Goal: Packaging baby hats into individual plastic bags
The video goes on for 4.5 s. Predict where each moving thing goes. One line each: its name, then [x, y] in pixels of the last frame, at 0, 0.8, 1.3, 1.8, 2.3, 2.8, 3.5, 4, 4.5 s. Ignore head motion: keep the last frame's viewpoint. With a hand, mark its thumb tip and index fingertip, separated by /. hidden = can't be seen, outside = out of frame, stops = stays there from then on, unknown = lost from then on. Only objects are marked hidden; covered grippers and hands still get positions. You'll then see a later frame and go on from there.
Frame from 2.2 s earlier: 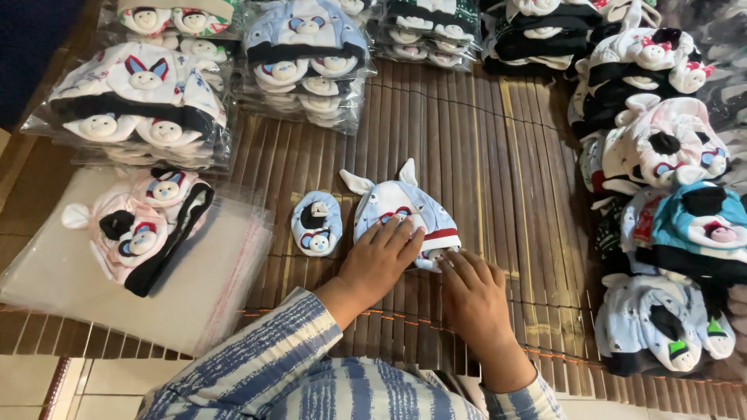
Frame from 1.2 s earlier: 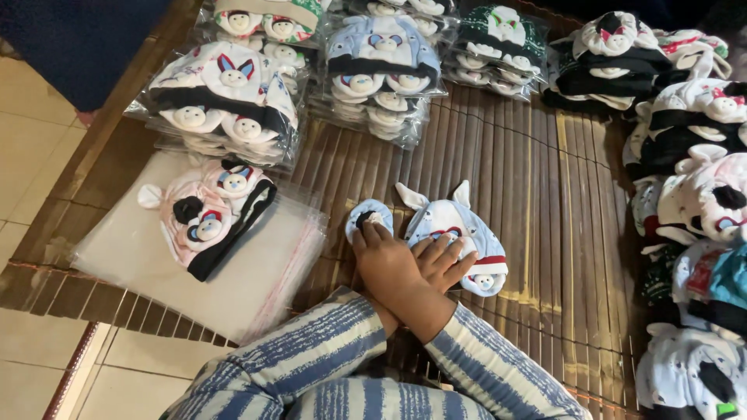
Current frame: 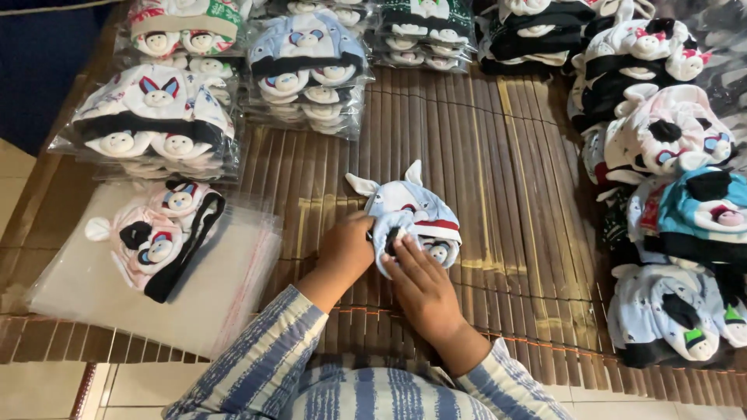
light blue baby bootie with animal face: [392, 237] hidden hidden hidden [393, 261] stops
light blue baby bootie with animal face: [440, 252] [440, 252] [440, 252] [440, 252] [440, 252] [425, 264] stops
left hand: [369, 237]/[377, 231] [392, 245]/[387, 250] [388, 247]/[389, 248] [386, 249]/[391, 249] [379, 254]/[385, 241] [377, 240]/[383, 233] [376, 250]/[384, 225] [370, 251]/[384, 224] [392, 220]/[397, 203]
right hand: [396, 270]/[380, 252] [387, 266]/[382, 254] [395, 281]/[389, 262] [397, 281]/[385, 260] [457, 264]/[461, 243] [444, 270]/[452, 247] [452, 258]/[451, 237] [446, 252]/[440, 239] [442, 225]/[441, 223]

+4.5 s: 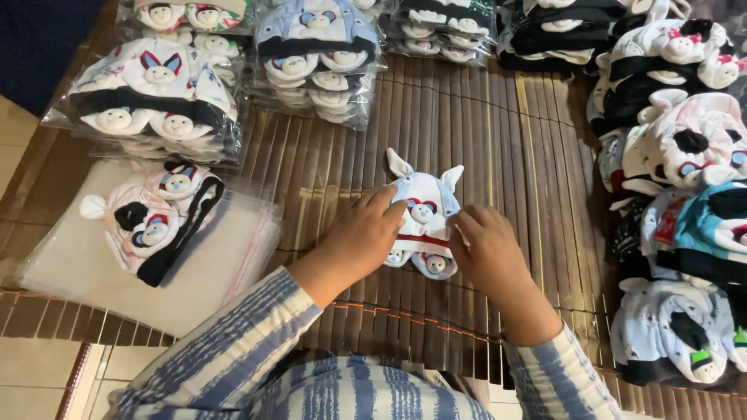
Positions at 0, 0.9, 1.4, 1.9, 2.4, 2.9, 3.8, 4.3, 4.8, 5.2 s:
light blue baby hat with ears and red band: [423, 212] [411, 211] [414, 217] [405, 224] [405, 224] [405, 224] [423, 219] [417, 218] [443, 220] [453, 213]
light blue baby bootie with animal face: [397, 257] [392, 262] [392, 262] [392, 262] [392, 262] [392, 262] [398, 260] [392, 258] [427, 263] [431, 258]
light blue baby bootie with animal face: [434, 264] [423, 275] [423, 275] [423, 275] [423, 275] [423, 275] [441, 270] [436, 268] [472, 264] [478, 259]
clear plastic bag: hidden hidden hidden [151, 282] [163, 274] [321, 243] [313, 211] [318, 216] [321, 217] [333, 218]
left hand: [400, 218]/[405, 201] [400, 231]/[394, 189] [232, 283]/[210, 263] [207, 263]/[203, 257] [225, 265]/[212, 234] [260, 270]/[243, 228] [332, 246]/[326, 217] [335, 246]/[329, 204] [329, 228]/[329, 200] [424, 232]/[442, 220]
right hand: [451, 227]/[449, 225] [421, 219]/[425, 189] [437, 203]/[433, 194] [237, 281]/[217, 232] [275, 230]/[256, 233] [428, 226]/[403, 220] [445, 233]/[469, 227] [436, 225]/[456, 214] [465, 226]/[481, 195] [465, 227]/[490, 231]

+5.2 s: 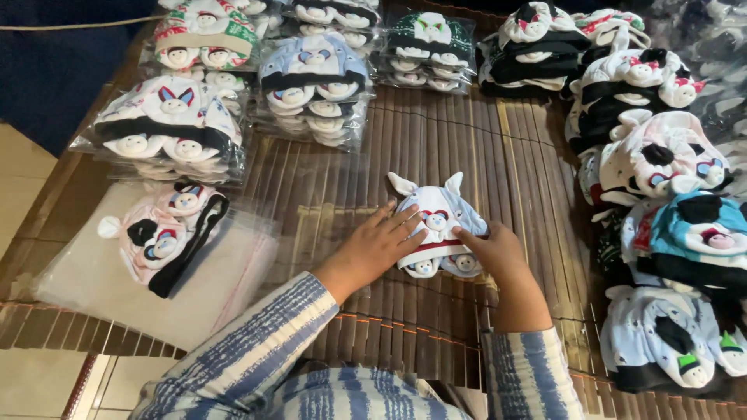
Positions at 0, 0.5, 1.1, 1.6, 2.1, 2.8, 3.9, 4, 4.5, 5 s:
light blue baby hat with ears and red band: [438, 222] [440, 223] [427, 217] [423, 216] [426, 222] [471, 203] [424, 289] [422, 285] [428, 275] [435, 258]
clear plastic bag: [321, 228] [321, 228] [321, 228] [321, 228] [322, 242] [338, 212] [344, 206] [343, 207] [338, 208] [345, 208]
left hand: [411, 240]/[428, 229] [414, 249]/[423, 245] [419, 244]/[433, 230] [419, 248]/[420, 233] [324, 318]/[325, 275] [357, 267]/[376, 268] [376, 266]/[362, 241] [374, 265]/[368, 244] [373, 260]/[381, 241] [355, 263]/[358, 253]
right hand: [453, 236]/[479, 240] [454, 238]/[472, 235] [440, 239]/[449, 209] [433, 257]/[438, 220] [441, 250]/[455, 218] [477, 228]/[502, 201] [466, 315]/[459, 269] [459, 306]/[452, 265] [457, 293]/[459, 256] [458, 276]/[471, 249]

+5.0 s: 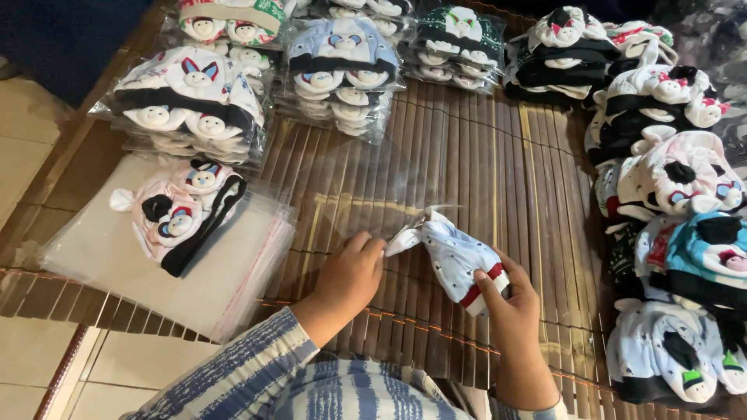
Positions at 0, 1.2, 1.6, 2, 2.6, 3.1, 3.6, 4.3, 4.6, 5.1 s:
light blue baby hat with ears and red band: [460, 259] [426, 267] [443, 252] [456, 241] [435, 227] [430, 230] [425, 215] [421, 197] stops
clear plastic bag: [379, 201] [385, 205] [408, 206] [437, 223] [437, 236] [433, 236] [429, 235] [425, 229] stops
left hand: [377, 257]/[381, 247] [388, 256]/[389, 236] [421, 256]/[427, 228] [456, 291]/[468, 260] [469, 310]/[480, 279] [452, 299]/[465, 270] [454, 308]/[470, 284] [448, 303]/[464, 283] [446, 302]/[462, 281] [379, 243]/[374, 215]
right hand: [480, 279]/[493, 253] [436, 294]/[454, 261] [446, 284]/[477, 257] [458, 289]/[500, 276] [440, 266]/[466, 251] [437, 285]/[442, 256] [411, 270]/[415, 236] [407, 256]/[412, 223] [406, 250]/[410, 219] [513, 280]/[498, 283]

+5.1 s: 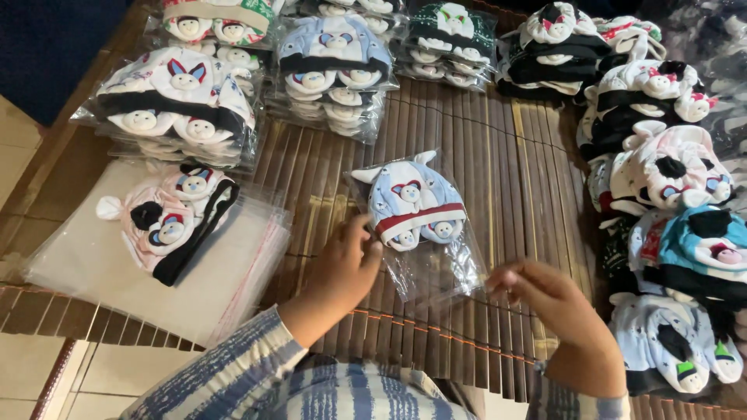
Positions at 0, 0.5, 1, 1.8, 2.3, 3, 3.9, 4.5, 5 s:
light blue baby hat with ears and red band: [413, 196] [413, 194] [420, 206] [419, 207] stops
light blue baby bootie with animal face: [442, 231] [441, 230] [436, 252] [433, 256] stops
clear plastic bag: [418, 231] [416, 228] [418, 245] stops
left hand: [374, 245]/[369, 217] [371, 230]/[352, 205] [372, 201]/[375, 174] [411, 213]/[414, 174] [412, 214]/[414, 176] [363, 215]/[360, 196] [364, 257]/[361, 255] stops
right hand: [509, 281]/[494, 284] [472, 249]/[471, 246] [479, 249]/[488, 243] [415, 213]/[422, 180] [416, 213]/[422, 183] [473, 236]/[498, 217] [473, 276]/[475, 275] stops

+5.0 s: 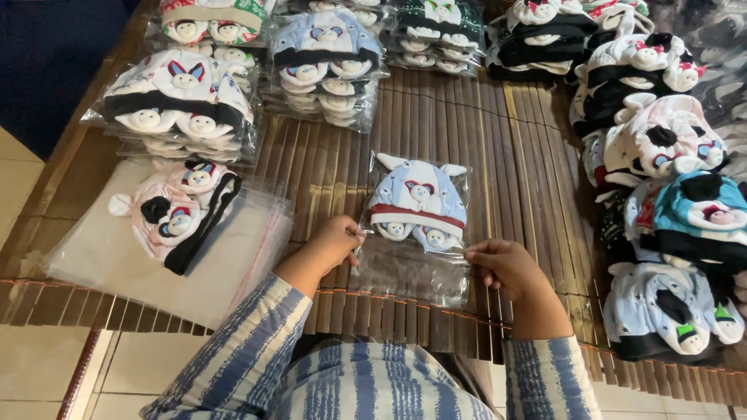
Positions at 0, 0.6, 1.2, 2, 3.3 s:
light blue baby hat with ears and red band: [418, 196] [421, 188] [427, 183] [424, 198] [437, 190]
light blue baby bootie with animal face: [393, 230] [400, 214] [405, 214] [401, 232] hidden
light blue baby bootie with animal face: [437, 237] [445, 222] [449, 222] [441, 240] [435, 240]
clear plastic bag: [414, 230] [419, 216] [427, 197] [423, 207] [437, 200]
left hand: [360, 240]/[360, 237] [362, 221]/[366, 218] [369, 221]/[368, 218] [367, 241]/[368, 234] [438, 189]/[444, 159]
right hand: [472, 256]/[472, 252] [485, 240]/[482, 236] [482, 244]/[485, 239] [475, 254]/[477, 256] [438, 186]/[448, 163]

